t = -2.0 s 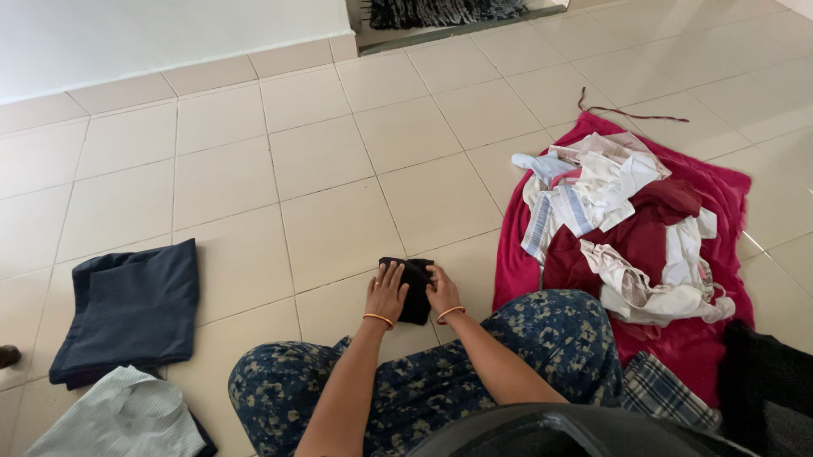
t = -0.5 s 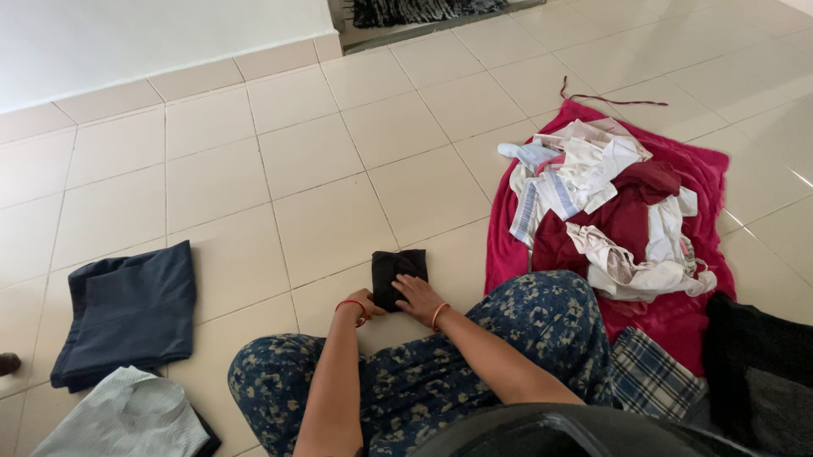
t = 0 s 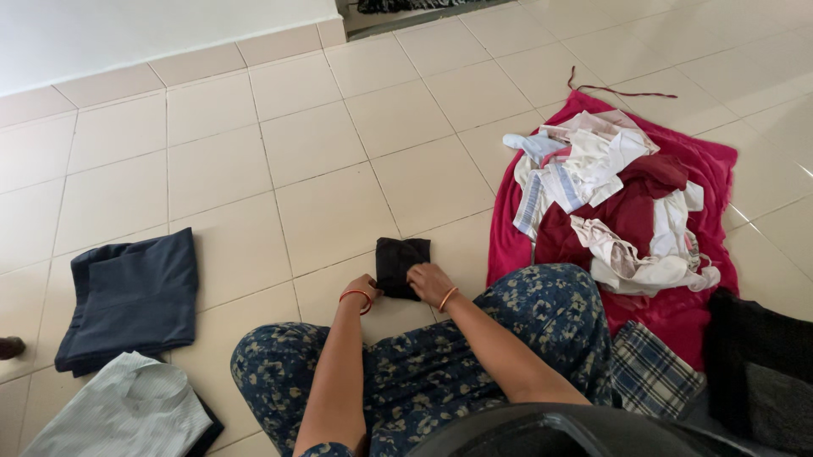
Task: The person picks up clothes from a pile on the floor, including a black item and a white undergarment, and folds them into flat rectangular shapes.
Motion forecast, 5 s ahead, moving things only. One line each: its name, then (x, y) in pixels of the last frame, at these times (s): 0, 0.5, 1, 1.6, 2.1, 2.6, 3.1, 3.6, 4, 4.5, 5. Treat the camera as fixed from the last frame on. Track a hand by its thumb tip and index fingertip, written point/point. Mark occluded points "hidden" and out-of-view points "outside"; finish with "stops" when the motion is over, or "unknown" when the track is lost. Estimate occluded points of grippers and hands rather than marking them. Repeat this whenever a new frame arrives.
small black folded garment: (403, 267) (401, 262) (399, 259) (407, 284) (408, 288) (407, 285) (403, 293) (400, 291) (396, 294) stops
left hand: (384, 291)/(374, 284) (392, 286)/(381, 289) (383, 268)/(361, 249) (387, 274)/(373, 267) (390, 277)/(380, 272) (377, 267)/(368, 253) (409, 265)/(405, 262) (384, 245)/(382, 245) (346, 238)/(342, 238) (363, 245)/(360, 244) (359, 243)/(355, 243)
right hand: (411, 281)/(410, 278) (398, 307)/(395, 279) (423, 254)/(418, 241) (431, 264)/(433, 258) (425, 261)/(430, 258) (422, 261)/(419, 255) (414, 268)/(411, 261) (413, 268)/(411, 260) (411, 272)/(407, 267) stops

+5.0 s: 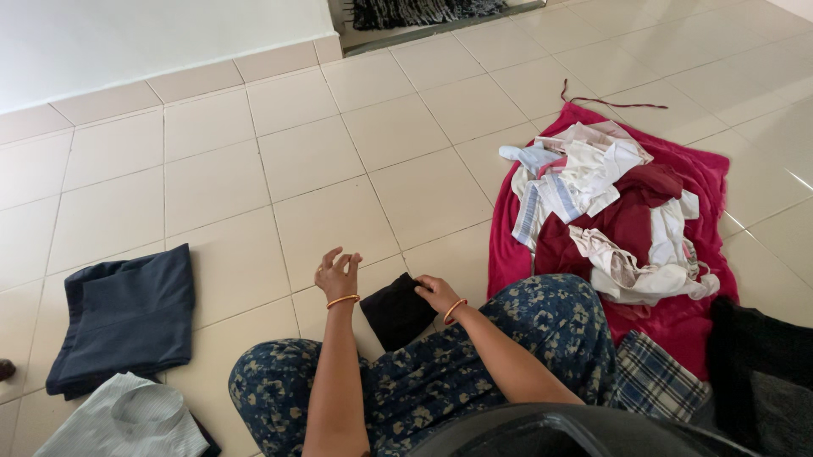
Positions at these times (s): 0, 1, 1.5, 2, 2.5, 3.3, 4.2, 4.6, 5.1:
small black folded garment: (398, 311) (401, 306) (422, 300) (467, 257) (510, 241) (715, 345) (691, 339) stops
white patterned bra: (630, 269) (630, 269) (630, 269) (630, 269) (630, 269) (630, 269) (638, 253) (451, 272) (433, 283)
left hand: (359, 257)/(355, 257) (384, 261)/(393, 263) (415, 298)/(410, 284) (394, 294)/(391, 293) (390, 301)/(386, 293) (395, 304)/(390, 293) (383, 305)/(378, 293) (377, 292)/(373, 281) (409, 317)/(417, 298)
right hand: (414, 288)/(411, 283) (412, 284)/(406, 282) (424, 283)/(428, 274) (475, 249)/(476, 246) (525, 234)/(533, 228) (644, 320)/(666, 314) (612, 225)/(617, 225) (452, 285)/(444, 284) (462, 287)/(453, 283)

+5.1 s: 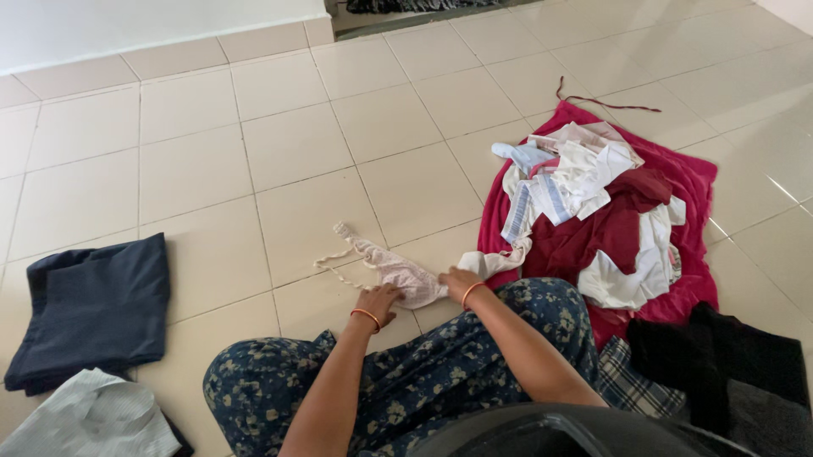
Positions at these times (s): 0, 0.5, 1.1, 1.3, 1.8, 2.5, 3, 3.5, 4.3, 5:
white patterned bra: (419, 281) (415, 305) (404, 281) (403, 288) (404, 279) (402, 255) (375, 272) (368, 274) (393, 266) (384, 280)
left hand: (392, 315)/(402, 296) (403, 295)/(399, 286) (373, 277)/(372, 270) (384, 283)/(386, 275) (399, 278)/(395, 268) (323, 263)/(315, 257) (250, 275)/(257, 270) (244, 274)/(239, 268) (335, 260)/(346, 244) (388, 264)/(397, 266)
right hand: (448, 286)/(439, 282) (443, 271)/(435, 256) (466, 253)/(464, 251) (449, 258)/(442, 250) (440, 261)/(437, 253) (482, 228)/(485, 222) (472, 248)/(478, 242) (484, 243)/(479, 239) (435, 262)/(432, 258) (407, 286)/(402, 283)

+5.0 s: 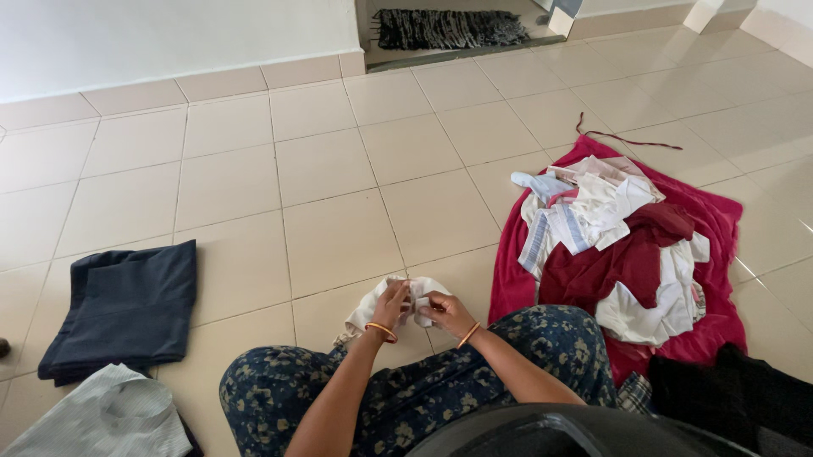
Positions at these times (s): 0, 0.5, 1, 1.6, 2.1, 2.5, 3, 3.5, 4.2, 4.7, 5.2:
white patterned bra: (400, 301) (400, 301) (399, 300) (401, 301) (401, 298) (404, 297) (424, 290) (440, 292) (430, 326) (430, 324) (435, 316)
left hand: (405, 286)/(413, 288) (411, 289)/(411, 284) (419, 299)/(421, 289) (423, 304)/(422, 296) (424, 305)/(420, 294) (428, 308)/(419, 299) (387, 298)/(390, 279) (424, 322)/(443, 304) (434, 340)/(436, 322) (423, 334)/(425, 329) (400, 333)/(396, 324)
right hand: (422, 308)/(417, 305) (425, 302)/(423, 298) (427, 297)/(425, 279) (431, 294)/(430, 286) (432, 293)/(431, 284) (436, 288)/(436, 281) (455, 267)/(456, 261) (446, 272)/(446, 263) (444, 310)/(442, 301) (475, 287)/(474, 278) (506, 259)/(504, 254)

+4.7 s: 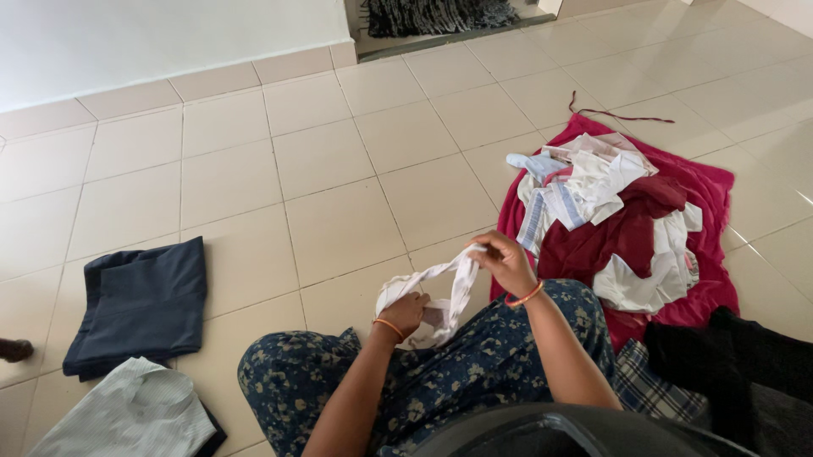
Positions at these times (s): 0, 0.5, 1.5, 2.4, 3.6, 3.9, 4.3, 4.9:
white patterned bra: (429, 298) (433, 291) (437, 276) (469, 276) (470, 282) (462, 287) (417, 277) (401, 272)
left hand: (423, 310)/(425, 304) (400, 306)/(395, 298) (394, 291)/(400, 279) (464, 322)/(453, 294) (438, 309)/(461, 284) (431, 305)/(447, 279) (397, 290)/(389, 261) (398, 287)/(371, 255)
right hand: (470, 259)/(468, 250) (500, 233)/(499, 229) (506, 233)/(505, 226) (497, 239)/(497, 229) (519, 232)/(518, 223) (517, 233)/(517, 224) (468, 257)/(468, 250) (422, 313)/(416, 308)

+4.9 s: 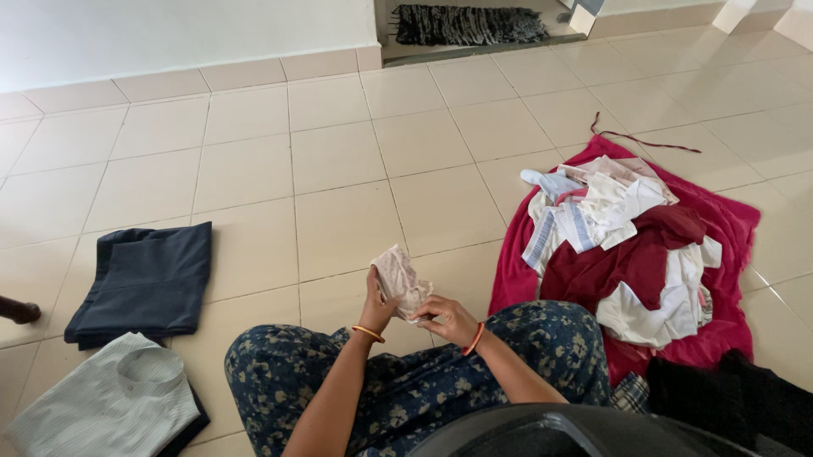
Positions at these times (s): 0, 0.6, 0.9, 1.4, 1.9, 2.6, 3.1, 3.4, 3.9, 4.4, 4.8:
white patterned bra: (401, 282) (428, 308) (430, 303) (403, 288) (391, 287) (410, 277) stops
left hand: (398, 297)/(373, 261) (420, 316)/(421, 283) (407, 311)/(422, 293) (372, 281)/(379, 258) (356, 280)/(360, 256) (395, 290)/(370, 265) (417, 302)/(390, 272) (419, 303)/(392, 271) (403, 288)/(379, 269) (418, 298)/(396, 269) (407, 295)/(390, 269)
right hand: (418, 327)/(412, 321) (427, 302)/(433, 291) (433, 311)/(437, 266) (429, 299)/(436, 308) (428, 324)/(441, 320) (451, 283)/(449, 266) (435, 302)/(423, 282) (431, 302)/(420, 281) (441, 294)/(444, 276) (438, 295)/(429, 281) (423, 324)/(414, 286)

